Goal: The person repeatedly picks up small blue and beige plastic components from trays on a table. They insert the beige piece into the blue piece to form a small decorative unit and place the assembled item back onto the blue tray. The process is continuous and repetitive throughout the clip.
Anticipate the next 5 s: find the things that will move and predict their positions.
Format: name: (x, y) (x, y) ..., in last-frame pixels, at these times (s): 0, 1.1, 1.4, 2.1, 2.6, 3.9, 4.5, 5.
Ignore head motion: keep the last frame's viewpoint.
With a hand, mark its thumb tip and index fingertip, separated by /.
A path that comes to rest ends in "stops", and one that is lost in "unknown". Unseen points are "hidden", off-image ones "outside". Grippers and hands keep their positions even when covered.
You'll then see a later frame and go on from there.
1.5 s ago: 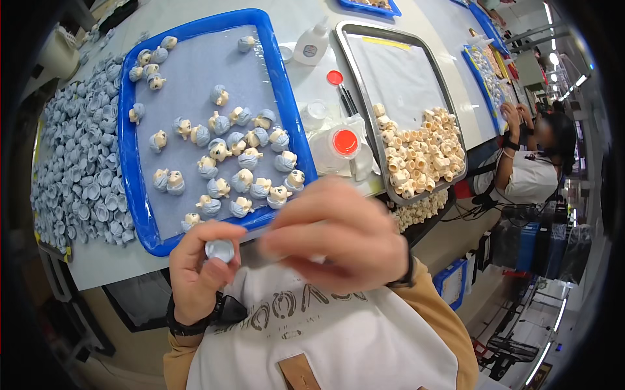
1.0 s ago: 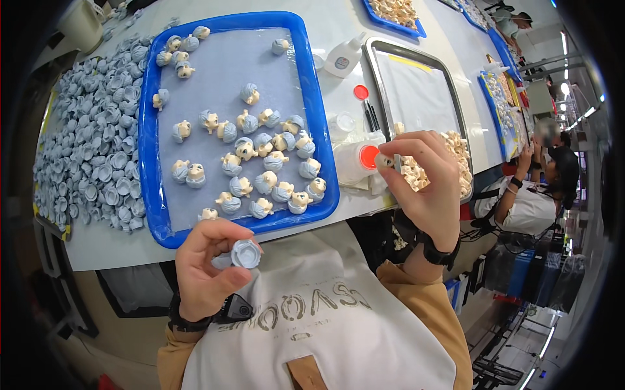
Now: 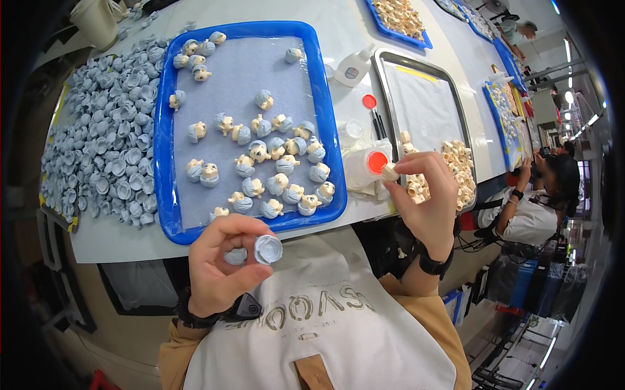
blue plastic hair shell: (268, 250) (272, 265) (289, 267) (310, 188) stops
beige doll head: (390, 173) (282, 264) (294, 265) (314, 182) stops
blue plastic hair shell: (235, 256) (239, 267) (248, 273) (239, 251) (258, 239) hidden (278, 256) (275, 245)
beige doll head: (405, 137) (405, 137) (405, 137) (405, 137) (405, 141) (288, 279) (387, 164) (387, 167)
left hand: (271, 272)/(258, 229) (280, 279)/(266, 249) (275, 273)/(258, 231) (235, 259)/(260, 237) (246, 250)/(264, 218) (285, 285)/(296, 282) (281, 275)/(280, 240) (272, 266)/(273, 227)
right hand: (395, 182)/(403, 171) (292, 280)/(284, 252) (298, 266)/(291, 244) (452, 142)/(451, 133) (408, 146)/(404, 137) (308, 286)/(299, 268) (381, 173)/(393, 156) (382, 176)/(395, 163)

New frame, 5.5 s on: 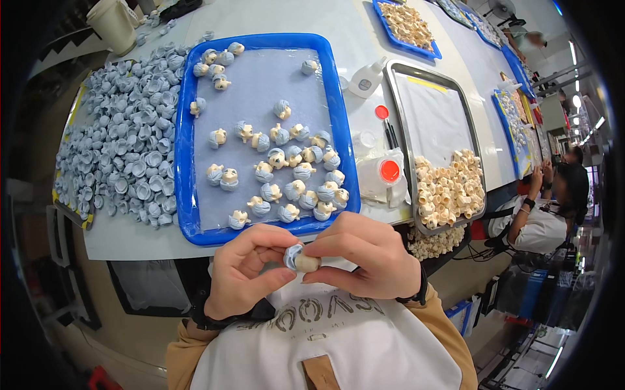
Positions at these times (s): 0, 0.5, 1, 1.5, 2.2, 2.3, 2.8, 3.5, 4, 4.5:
blue plastic hair shell: (293, 257) (285, 263) (326, 217) hidden hidden hidden hidden hidden hidden hidden
beige doll head: (307, 261) (295, 263) (323, 214) hidden hidden hidden hidden hidden hidden hidden
blue plastic hair shell: hidden hidden hidden hidden hidden hidden hidden (64, 213) (238, 219) (217, 255)
left hand: (292, 275)/(292, 239) (286, 276)/(274, 220) (208, 293)/(158, 242) (129, 235)/(95, 210) (149, 185)/(133, 158) (149, 180)/(136, 153) (139, 160)/(129, 147) (54, 194)/(69, 198) (230, 183)/(248, 195) (206, 226)/(228, 243)
right hand: (312, 278)/(315, 254) (295, 285)/(295, 246) (316, 226)/(329, 199) (328, 196)/(322, 161) (331, 229)/(323, 194) (328, 233)/(319, 198) (321, 238)/(314, 209) (469, 201)/(477, 185) (250, 279)/(234, 257) (417, 166)/(420, 154)

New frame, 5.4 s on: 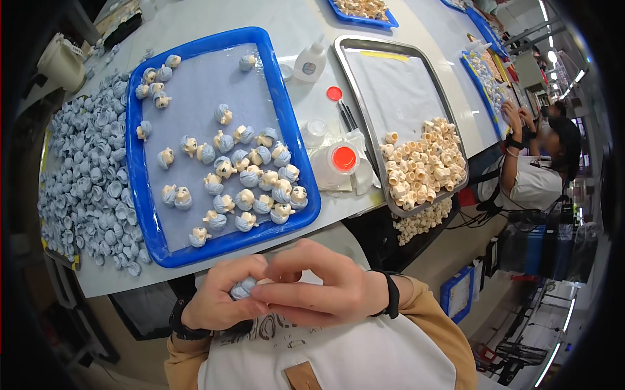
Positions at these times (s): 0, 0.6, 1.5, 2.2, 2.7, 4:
blue plastic hair shell: (243, 289) (209, 273) (204, 277) (208, 275) (231, 274) (255, 271)
beige doll head: (265, 285) (356, 178) (356, 180) (369, 180) (354, 160) (264, 272)
left hand: (272, 309)/(271, 285) (218, 278)/(221, 258) (221, 278)/(224, 267) (220, 277)/(227, 264) (235, 286)/(243, 259) (272, 281)/(253, 248)
right hand: (278, 304)/(262, 289) (362, 189)/(364, 165) (366, 190)/(357, 167) (376, 190)/(373, 167) (363, 170)/(359, 149) (284, 276)/(259, 260)

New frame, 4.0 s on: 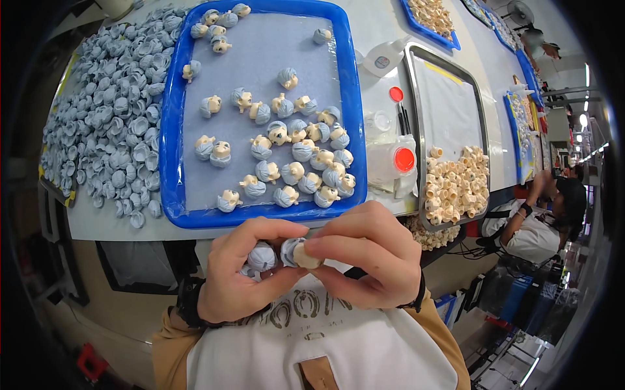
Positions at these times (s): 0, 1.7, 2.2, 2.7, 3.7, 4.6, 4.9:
blue plastic hair shell: (292, 253) (242, 164) stops
beige doll head: (308, 255) (242, 170) stops
blue plastic hair shell: hidden (252, 251) (276, 281) (287, 277) (275, 267) (291, 252) (289, 257)
beige doll head: (436, 152) hidden (298, 267) (323, 270) (412, 165) (307, 255) (299, 259)
left hand: (304, 266)/(298, 227) (238, 250)/(261, 229) (269, 291)/(294, 268) (282, 290)/(300, 261) (279, 287)/(273, 241) (289, 268)/(284, 237) (283, 261)/(285, 229)
right hand: (322, 264)/(315, 243) (430, 151)/(434, 141) (317, 281)/(319, 264) (330, 273)/(326, 253) (416, 173)/(420, 160) (326, 268)/(316, 248) (315, 277)/(306, 248)

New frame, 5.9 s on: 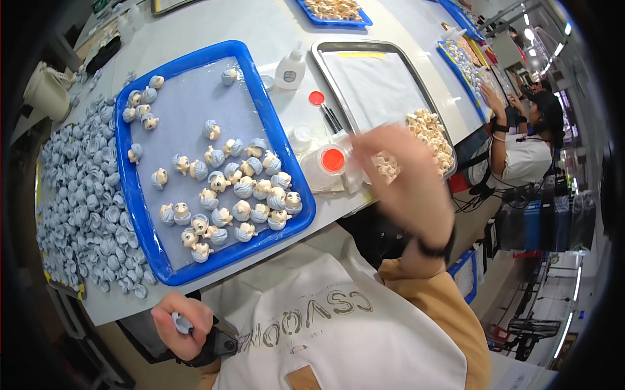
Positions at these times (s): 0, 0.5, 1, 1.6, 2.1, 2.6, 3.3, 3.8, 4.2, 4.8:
blue plastic hair shell: (183, 323) (218, 295) (238, 301) (235, 291) (232, 282) (251, 274) (245, 276) (196, 261) (163, 248) (163, 248)
beige doll head: (379, 132) (382, 128) (259, 306) (360, 155) (340, 160) (321, 219) (242, 276) (188, 260) (158, 249) (158, 249)
blue plastic hair shell: hidden hidden hidden hidden (212, 297) (218, 290) hidden hidden (200, 288) (262, 285)
left hand: (148, 309)/(191, 321) (211, 302)/(226, 273) (257, 314)/(258, 292) (222, 304)/(247, 281) (230, 298)/(228, 257) (249, 292)/(239, 255) (225, 278)/(226, 239) (123, 311)/(114, 294) (204, 304)/(198, 262) (266, 300)/(269, 270)
right hand: (347, 172)/(340, 152) (382, 134)/(380, 124) (275, 310)/(256, 288) (369, 163)/(368, 143) (348, 165)/(349, 154) (330, 226)/(327, 206) (251, 290)/(234, 259) (187, 253)/(178, 233) (391, 135)/(381, 119) (384, 177)/(382, 169)

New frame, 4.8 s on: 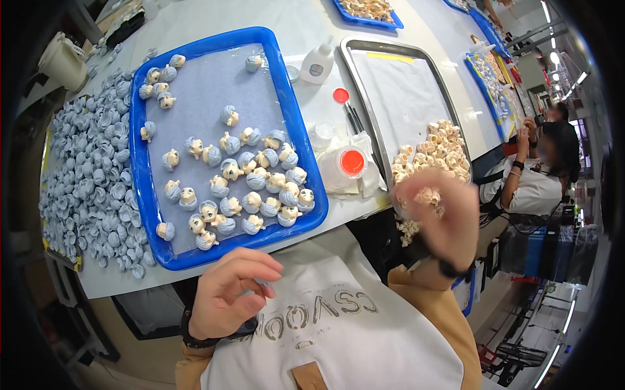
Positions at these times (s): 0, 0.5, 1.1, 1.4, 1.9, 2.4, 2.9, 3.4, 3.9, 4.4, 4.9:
blue plastic hair shell: (264, 286) (259, 283) (265, 274) (288, 270) (272, 258) (269, 262) (274, 256) (259, 257) (240, 185) stops
beige doll head: hidden hidden hidden hidden (376, 178) (363, 163) (288, 262) (256, 253) (240, 191) stops
left hand: (265, 299)/(273, 268) (247, 282)/(262, 278) (258, 282)/(273, 255) (276, 286)/(294, 255) (262, 272)/(276, 242) (256, 282)/(259, 248) (260, 275)/(262, 241) (243, 288)/(216, 240) (145, 258)/(106, 250) (123, 254)/(112, 251) (126, 254)/(111, 248)
right hand: (402, 188)/(402, 180) (461, 163)/(457, 146) (416, 152)/(409, 140) (377, 257)/(370, 253) (374, 201)/(371, 179) (369, 170)/(365, 156) (306, 267)/(293, 259) (259, 265)/(249, 239) (302, 229)/(281, 180) (428, 146)/(430, 132) (448, 139)/(451, 128)

